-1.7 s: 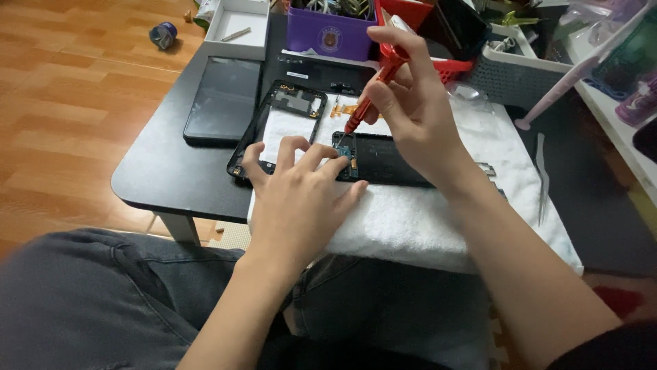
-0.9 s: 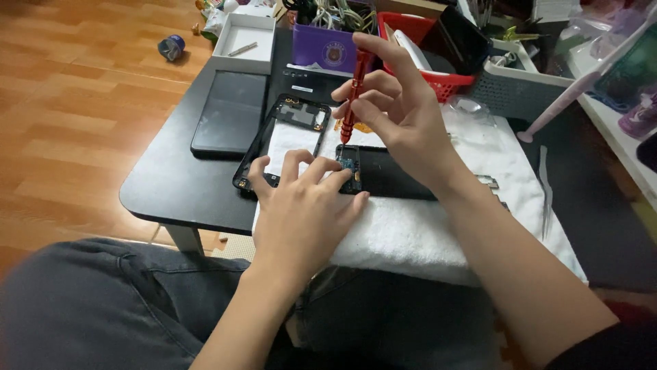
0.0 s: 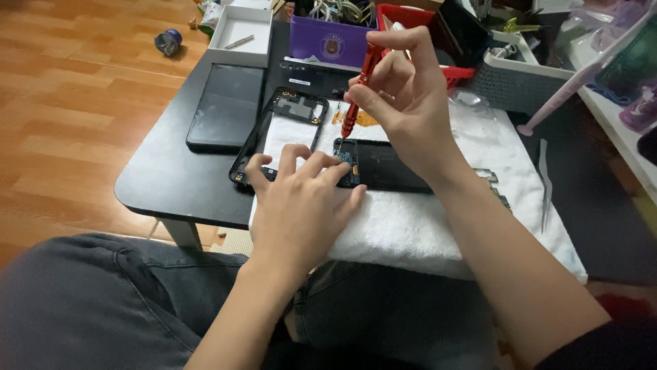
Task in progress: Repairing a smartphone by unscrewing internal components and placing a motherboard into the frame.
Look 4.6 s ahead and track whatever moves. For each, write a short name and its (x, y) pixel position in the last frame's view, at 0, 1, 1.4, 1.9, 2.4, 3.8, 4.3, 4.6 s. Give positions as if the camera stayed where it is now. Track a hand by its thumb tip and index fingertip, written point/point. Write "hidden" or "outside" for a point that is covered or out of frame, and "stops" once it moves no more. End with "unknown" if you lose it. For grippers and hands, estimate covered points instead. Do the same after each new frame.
left hand: (361, 190)/(349, 173) (360, 190)/(350, 173) (361, 190)/(350, 174) (360, 189)/(350, 175) (359, 190)/(347, 173) (359, 188)/(348, 176) (361, 191)/(347, 173) (347, 181)/(343, 203)
right hand: (349, 90)/(370, 47) (349, 90)/(365, 49) (352, 92)/(357, 46) (343, 89)/(358, 51) (331, 100)/(363, 55) (348, 97)/(357, 51) (343, 90)/(365, 55) (350, 94)/(367, 55)

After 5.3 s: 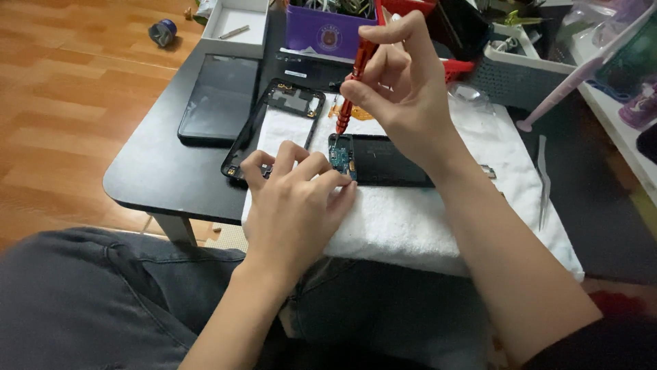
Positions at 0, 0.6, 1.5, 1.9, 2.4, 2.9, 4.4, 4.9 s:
red precision screwdriver: (353, 86) (352, 87) (348, 87) (344, 87) (409, 49) (378, 72) (369, 116) (367, 118)
left hand: (348, 177)/(341, 191) (346, 176)/(340, 191) (345, 178)/(340, 191) (347, 179)/(338, 190) (348, 180)/(339, 180) (351, 180)/(333, 165) stops
right hand: (342, 86)/(366, 45) (338, 88)/(365, 46) (338, 89)/(359, 45) (331, 91)/(349, 45) (408, 33)/(457, 7) (370, 63)/(400, 21) (338, 138)/(350, 152) (337, 139)/(348, 156)

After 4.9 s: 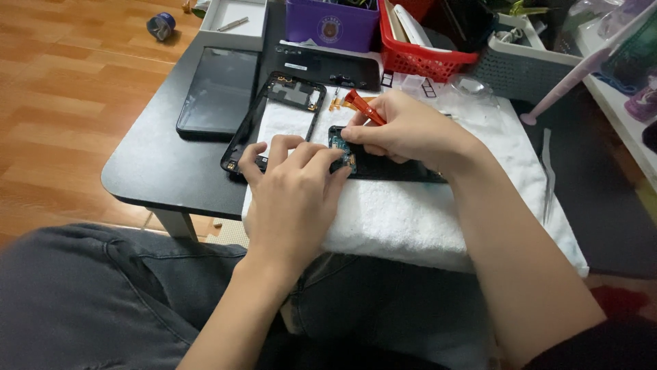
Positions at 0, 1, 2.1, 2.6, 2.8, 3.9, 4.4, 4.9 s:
red precision screwdriver: (369, 111) (366, 114) (369, 96) (367, 98) (366, 99) (390, 74) (379, 83) (412, 59)
black phone chassis with blue circuit board: (394, 168) (392, 170) (392, 160) (391, 160) (391, 161) (394, 154) stops
left hand: (346, 170)/(337, 164) (345, 171)/(338, 169) (316, 174)/(337, 176) (304, 171)/(326, 168) (305, 171)/(328, 169) (310, 182)/(335, 170) (310, 176)/(332, 170) (307, 181)/(334, 169)
right hand: (338, 133)/(349, 150) (339, 147)/(347, 145) (362, 62)/(361, 92) (364, 61)/(360, 94) (361, 63)/(357, 95) (401, 36)/(386, 67) (379, 46)/(373, 75) (431, 21)/(404, 54)

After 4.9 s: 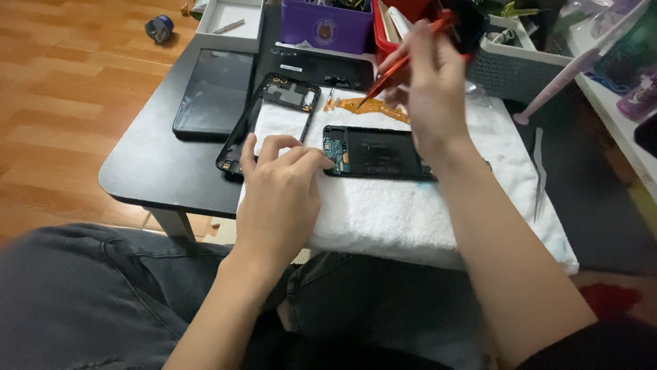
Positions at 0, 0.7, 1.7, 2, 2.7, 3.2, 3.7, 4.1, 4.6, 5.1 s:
red precision screwdriver: (403, 60) (463, 48) (624, 22) (552, 100) (505, 165) stops
phone motherboard: (482, 170) (482, 170) (482, 170) (482, 170) (489, 177) (496, 175) (496, 177) (490, 176) stops
black phone chassis with blue circuit board: (389, 154) (391, 153) (392, 151) (391, 153) (401, 155) (405, 155) (405, 159) (418, 157) (391, 146) (391, 146)
left hand: (302, 180)/(329, 168) (328, 177)/(340, 161) (348, 175)/(339, 153) (344, 178)/(342, 134) (419, 188)/(393, 96) (416, 180)/(406, 103) (420, 180)/(431, 102) (418, 168)/(418, 147) (399, 161)/(380, 181) (381, 167)/(371, 186)
right hand: (421, 23)/(395, 55) (487, 26)/(465, 39) (651, 54)/(650, 24) (528, 119)/(509, 118) (473, 210)/(469, 162) (474, 211)/(468, 166) (474, 211)/(470, 161) (474, 208)/(471, 161) (475, 211)/(466, 168) (472, 210)/(471, 167)

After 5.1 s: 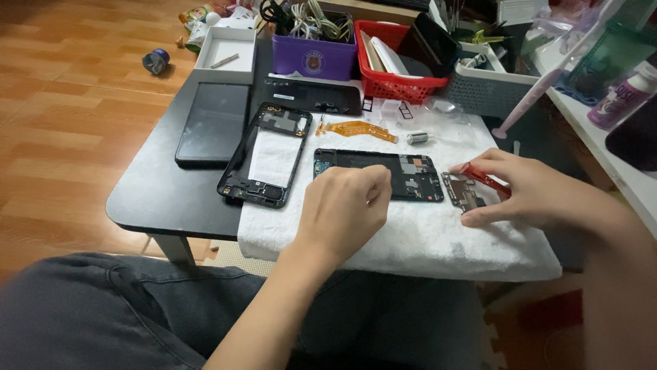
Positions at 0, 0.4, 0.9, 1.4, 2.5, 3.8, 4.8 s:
red precision screwdriver: (489, 181) (488, 181) (487, 181) (488, 180) (496, 152) (429, 152) hidden
phone motherboard: (463, 192) (463, 193) (463, 193) (463, 192) (468, 160) (379, 149) (331, 136)
black phone chassis with blue circuit board: (380, 162) (380, 162) (380, 162) (380, 162) (412, 178) (380, 177) (380, 177)
left hand: (372, 185)/(363, 203) (383, 184)/(358, 206) (374, 195)/(357, 214) (373, 198)/(356, 212) (399, 182)/(404, 169) (392, 153)/(390, 172) (348, 141)/(350, 144)
right hand: (459, 221)/(456, 180) (459, 220)/(456, 180) (460, 221)/(454, 177) (461, 222)/(458, 183) (461, 195)/(467, 142) (390, 197)/(388, 126) (329, 94)/(329, 90)

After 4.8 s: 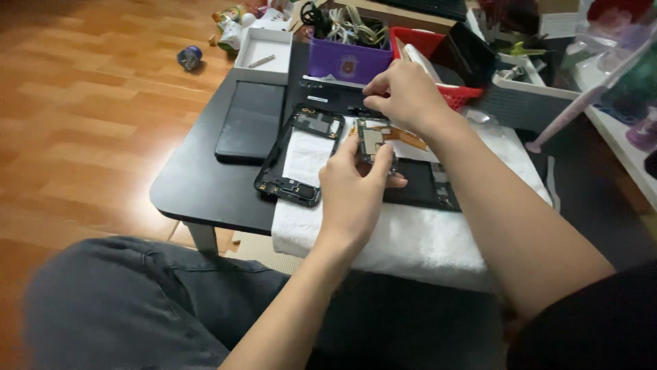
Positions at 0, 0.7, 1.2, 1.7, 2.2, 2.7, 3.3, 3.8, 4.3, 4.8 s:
phone motherboard: (375, 142) (377, 137) (382, 135) (378, 131) (372, 127) (369, 125) (377, 131) (381, 138) (388, 143) (385, 143)
small black camera module: (358, 109) (382, 99) (403, 91) (402, 99) (400, 101) (409, 91) (405, 97) (391, 112) (391, 118) (388, 117)
left hand: (387, 147)/(389, 150) (376, 141)/(380, 151) (374, 144)/(392, 143) (364, 149)/(382, 143) (356, 136)/(378, 117) (369, 140)/(371, 136) (377, 135)/(378, 126) (386, 141)/(387, 129) (392, 144)/(394, 137) (389, 142)/(392, 133)
right hand: (364, 100)/(364, 96) (356, 96)/(364, 92) (413, 98)/(410, 88) (410, 106)/(405, 92) (408, 107)/(404, 95) (418, 100)/(412, 85) (415, 102)/(406, 89) (400, 115)/(391, 108) (404, 112)/(390, 111) (408, 115)/(389, 109)

